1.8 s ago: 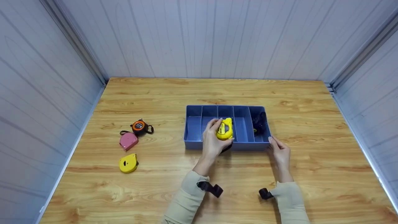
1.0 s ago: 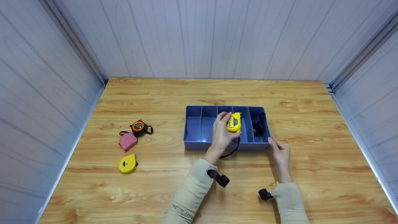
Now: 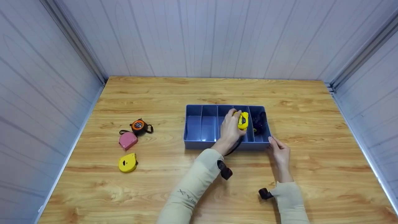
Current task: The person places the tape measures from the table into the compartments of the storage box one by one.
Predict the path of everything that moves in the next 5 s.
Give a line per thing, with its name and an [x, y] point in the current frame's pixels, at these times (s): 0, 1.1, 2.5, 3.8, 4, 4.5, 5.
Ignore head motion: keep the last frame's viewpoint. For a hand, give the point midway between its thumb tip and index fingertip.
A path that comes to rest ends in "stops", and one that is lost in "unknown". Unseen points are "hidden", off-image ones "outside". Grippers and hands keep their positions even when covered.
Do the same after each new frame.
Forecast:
left hand: [241, 119] [243, 122] [243, 124] [243, 124] [240, 124] [232, 122] [222, 119]

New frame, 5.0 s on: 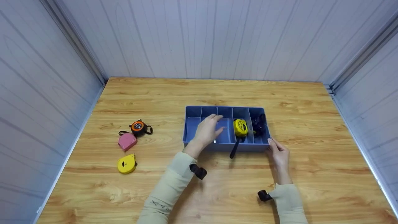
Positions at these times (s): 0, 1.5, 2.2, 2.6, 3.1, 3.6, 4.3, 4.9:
left hand: [222, 121] [178, 115] [157, 119] [148, 122] [143, 124] stops

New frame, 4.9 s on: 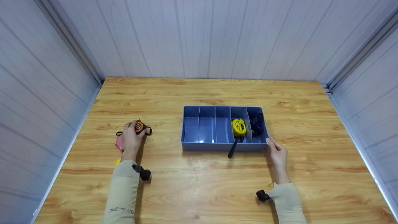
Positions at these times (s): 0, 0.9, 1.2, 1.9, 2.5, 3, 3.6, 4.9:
orange and black tape measure: [139, 127] [141, 126] [143, 126] [151, 128] [161, 130] [170, 130] [183, 132] [206, 131]
left hand: [139, 123] [141, 122] [143, 122] [151, 124] [161, 127] [171, 127] [183, 128] [207, 128]

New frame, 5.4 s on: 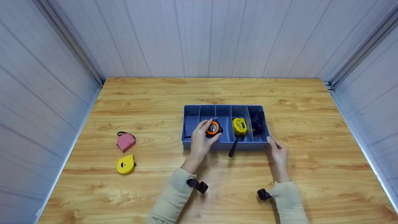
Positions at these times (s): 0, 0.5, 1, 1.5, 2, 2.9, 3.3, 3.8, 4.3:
orange and black tape measure: [213, 128] [218, 126] [223, 123] [225, 123] [226, 125] [226, 128] stops
left hand: [215, 125] [220, 122] [224, 121] [227, 121] [227, 123] [226, 126] stops

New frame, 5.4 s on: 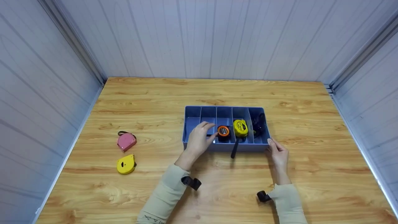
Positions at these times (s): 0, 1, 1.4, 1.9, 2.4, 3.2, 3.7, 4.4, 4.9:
left hand: [214, 128] [187, 130] [176, 134] [164, 139] [152, 147] [134, 155] stops

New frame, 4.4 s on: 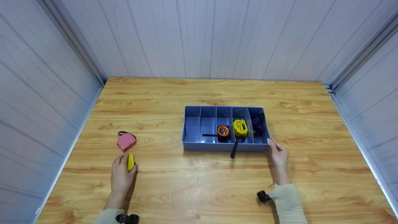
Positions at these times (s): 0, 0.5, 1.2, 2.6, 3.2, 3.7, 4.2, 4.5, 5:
plain yellow tape measure: [130, 162] [132, 160] [141, 154] [166, 138] [177, 135] [187, 130] [195, 127] [200, 124] [206, 122]
left hand: [129, 158] [132, 156] [140, 149] [167, 134] [179, 130] [188, 126] [196, 122] [201, 120] [207, 118]

